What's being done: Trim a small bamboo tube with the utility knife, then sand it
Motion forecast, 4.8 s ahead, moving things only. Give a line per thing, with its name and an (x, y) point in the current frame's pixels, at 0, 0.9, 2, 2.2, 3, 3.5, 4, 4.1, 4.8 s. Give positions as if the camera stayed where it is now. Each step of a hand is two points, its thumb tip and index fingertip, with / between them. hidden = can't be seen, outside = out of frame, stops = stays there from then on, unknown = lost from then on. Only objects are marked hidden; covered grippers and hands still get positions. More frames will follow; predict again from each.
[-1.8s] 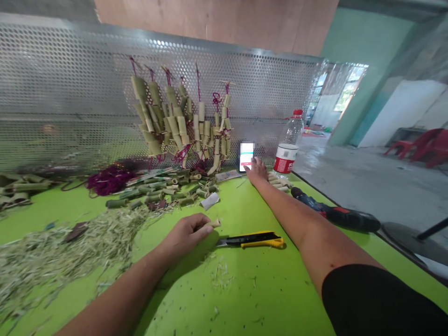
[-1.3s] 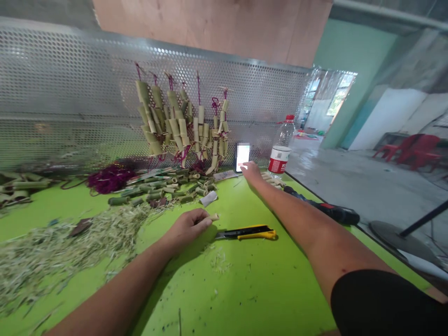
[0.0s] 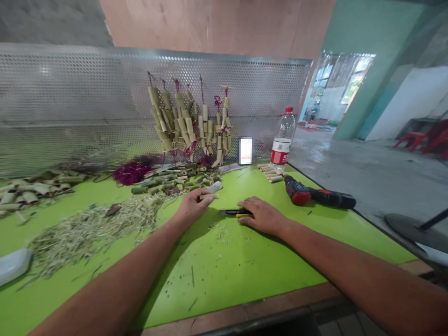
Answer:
yellow and black utility knife: (242, 214) (249, 193) (250, 202) (250, 202) (251, 203) (253, 200) (237, 208) stops
small pale bamboo tube: (209, 196) (215, 197) (221, 199) (220, 200) (220, 199) (219, 199) (219, 202) stops
left hand: (214, 197)/(213, 196) (217, 203)/(217, 197) (225, 202)/(227, 200) (222, 199)/(228, 199) (223, 201)/(226, 197) (226, 204)/(224, 204) (230, 209)/(223, 208) (230, 209)/(223, 207) (229, 208)/(218, 212)
right hand: (239, 219)/(237, 206) (244, 202)/(247, 195) (245, 196)/(248, 201) (244, 197)/(248, 201) (247, 194)/(246, 197) (255, 187)/(245, 193) (237, 211)/(237, 209) stops

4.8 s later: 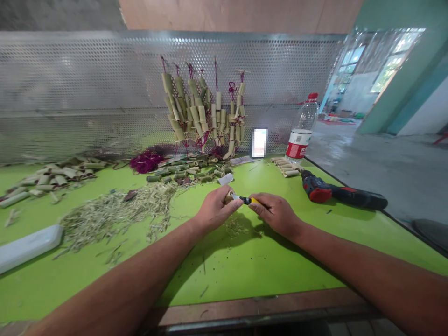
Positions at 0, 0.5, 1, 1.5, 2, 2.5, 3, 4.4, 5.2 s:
yellow and black utility knife: (251, 201) (255, 196) (251, 201) (252, 201) (256, 193) (257, 193) (256, 193) hidden (298, 215)
small pale bamboo tube: (230, 195) (233, 191) (233, 194) (233, 195) (233, 189) (235, 195) (228, 186) (205, 167) (209, 169)
small grey-white sandpaper piece: (225, 178) (225, 178) (225, 178) (225, 178) (225, 178) (225, 178) (225, 178) hidden (249, 191)
left hand: (241, 200)/(230, 203) (237, 194)/(235, 200) (240, 199)/(239, 200) (241, 198)/(233, 204) (236, 192)/(240, 193) (239, 198)/(239, 202) (227, 183)/(234, 190) (206, 170)/(205, 163) (208, 172)/(210, 166)
right hand: (250, 205)/(247, 202) (255, 198)/(255, 201) (251, 203)/(253, 208) (249, 204)/(251, 207) (256, 195)/(261, 202) (258, 194)/(261, 203) (258, 193)/(260, 202) (225, 181)/(220, 180) (246, 195)/(250, 188)

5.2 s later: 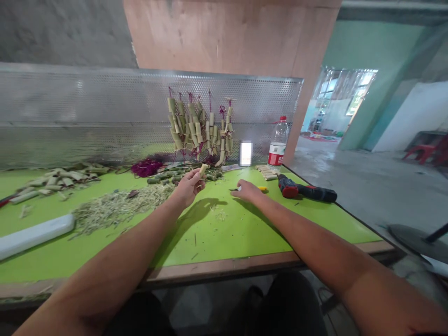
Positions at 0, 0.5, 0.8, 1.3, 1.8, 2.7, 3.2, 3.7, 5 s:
small pale bamboo tube: (202, 171) (213, 181) (217, 190) stops
small grey-white sandpaper piece: (234, 189) (230, 188) (226, 192) (224, 188) (228, 184) (220, 189) (227, 181) (232, 183) (227, 183)
left hand: (202, 173)/(203, 169) (214, 183)/(216, 182) (219, 194)/(218, 198) (224, 197)/(224, 197) (226, 194)/(223, 198) (225, 195)/(222, 198) (223, 191)/(222, 197) stops
right hand: (232, 194)/(236, 189) (229, 180)/(227, 178) (222, 186)/(226, 186) (223, 182)/(224, 186) (226, 180)/(230, 185) (219, 186)/(222, 189) (226, 178)/(230, 184) stops

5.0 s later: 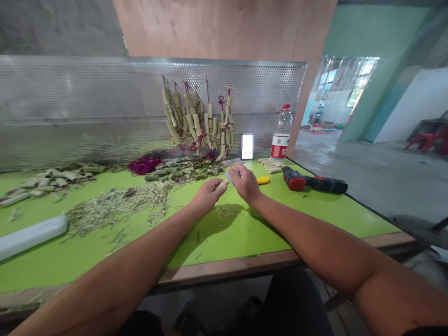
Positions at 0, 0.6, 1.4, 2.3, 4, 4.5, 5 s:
small pale bamboo tube: (222, 186) (209, 170) (220, 180) hidden (222, 188) (214, 179) (207, 181)
small grey-white sandpaper piece: (230, 176) (237, 177) (234, 176) (225, 181) (227, 179) (222, 190) (218, 190)
left hand: (228, 185)/(223, 192) (216, 175)/(218, 177) (227, 183)/(227, 185) unknown
right hand: (231, 168)/(232, 175) (233, 170)/(237, 172) (232, 171)/(233, 176) (224, 175)/(229, 180) (231, 172)/(233, 177) (220, 179)/(224, 186) (245, 167)/(247, 163)

